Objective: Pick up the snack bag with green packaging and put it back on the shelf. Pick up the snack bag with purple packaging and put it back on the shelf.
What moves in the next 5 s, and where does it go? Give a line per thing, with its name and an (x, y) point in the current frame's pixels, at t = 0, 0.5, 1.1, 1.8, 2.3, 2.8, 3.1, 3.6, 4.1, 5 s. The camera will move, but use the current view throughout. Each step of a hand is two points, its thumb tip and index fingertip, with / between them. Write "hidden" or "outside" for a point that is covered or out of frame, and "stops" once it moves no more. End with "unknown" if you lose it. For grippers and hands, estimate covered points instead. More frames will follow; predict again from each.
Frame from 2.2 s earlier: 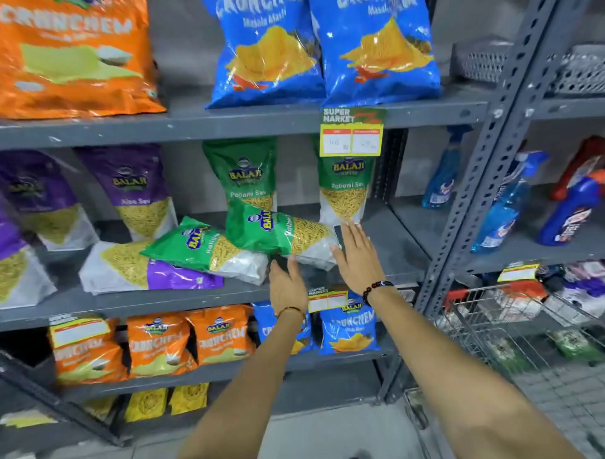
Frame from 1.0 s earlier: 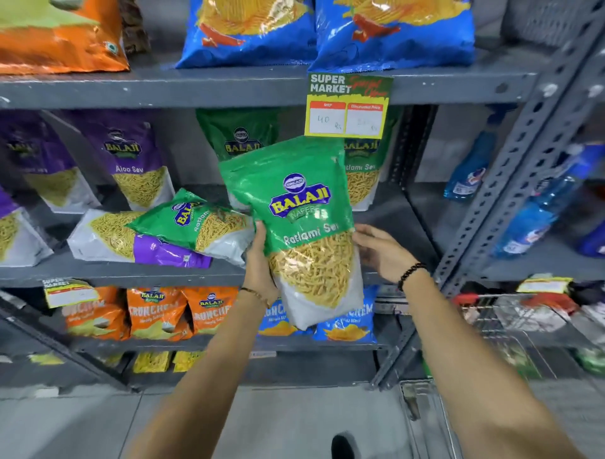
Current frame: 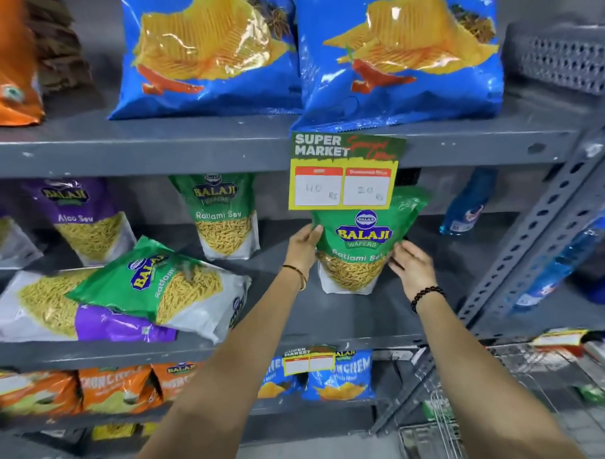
green Balaji Ratlami Sev bag: (165, 287) (165, 287) (168, 287) (134, 287) (208, 245) (249, 246) (263, 248) stops
purple Balaji Aloo Sev bag: (76, 309) (76, 309) (76, 309) (76, 309) (76, 309) (76, 309) (87, 306) (25, 324) outside outside
left hand: (321, 233)/(326, 229) (238, 322)/(249, 328) (151, 291)/(181, 303) (81, 283)/(109, 291) (165, 246)/(180, 252) (171, 264)/(175, 253) (79, 268)/(80, 268) (46, 297)/(48, 296) outside (28, 288)/(37, 275)
right hand: (393, 248)/(392, 241) (315, 298)/(313, 300) (200, 259)/(216, 269) (174, 312)/(189, 300) (243, 264)/(248, 265) (272, 280)/(273, 268) (268, 317)/(269, 307) (100, 340)/(88, 346) (30, 321)/(39, 314) (82, 270)/(76, 255)

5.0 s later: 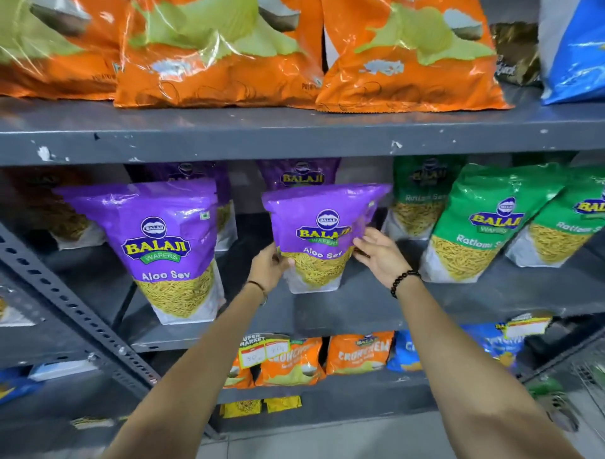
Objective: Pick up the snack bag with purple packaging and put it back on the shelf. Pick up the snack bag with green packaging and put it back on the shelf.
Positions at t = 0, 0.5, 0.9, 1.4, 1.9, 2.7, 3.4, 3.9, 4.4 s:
green Balaji Ratlami Sev bag: (484, 224) (484, 224) (484, 224) (484, 224) (484, 224) (484, 224) (484, 224) (484, 224) (467, 221)
purple Balaji Aloo Sev bag: (321, 237) (318, 235) (319, 249) stops
purple Balaji Aloo Sev bag: (163, 252) (163, 252) (163, 252) (163, 252) (163, 252) (176, 248) (177, 265) stops
left hand: (292, 263)/(289, 252) (296, 291)/(287, 280) (295, 303)/(287, 292) (265, 327)/(251, 309) (173, 329)/(140, 311) (170, 323)/(160, 309) (193, 341)/(187, 340) (376, 325)/(364, 313) (450, 280)/(419, 262)
right hand: (352, 245)/(350, 231) (330, 291)/(336, 266) (332, 305)/(339, 280) (329, 327)/(351, 304) (215, 328)/(237, 300) (211, 323)/(223, 288) (235, 334)/(235, 303) (433, 320)/(434, 302) (479, 283)/(489, 260)

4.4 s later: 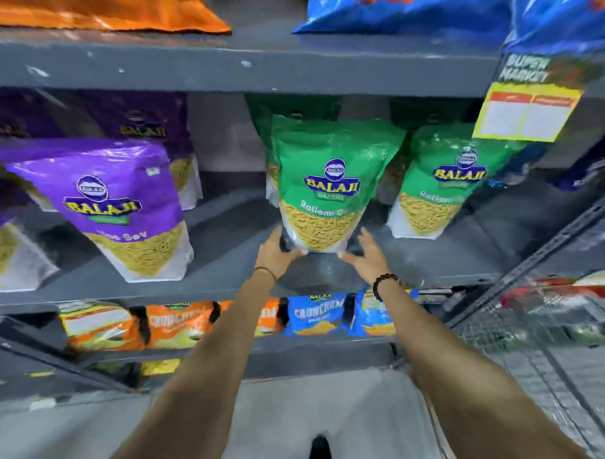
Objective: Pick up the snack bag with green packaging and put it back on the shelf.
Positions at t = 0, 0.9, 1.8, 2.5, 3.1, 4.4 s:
green Balaji Ratlami Sev bag: (447, 183) (447, 183) (447, 183) (447, 183) (454, 194) (467, 207)
green Balaji Ratlami Sev bag: (328, 186) (313, 203) stops
left hand: (304, 249)/(284, 230) (287, 263)/(276, 254) (286, 283)/(273, 272) (415, 240)/(385, 221) (417, 241)/(396, 230) (424, 255)/(402, 244)
right hand: (338, 253)/(360, 230) (327, 261)/(331, 251) (354, 283)/(364, 257) (440, 238)/(459, 220) (447, 239)/(445, 223) (459, 254)/(455, 237)

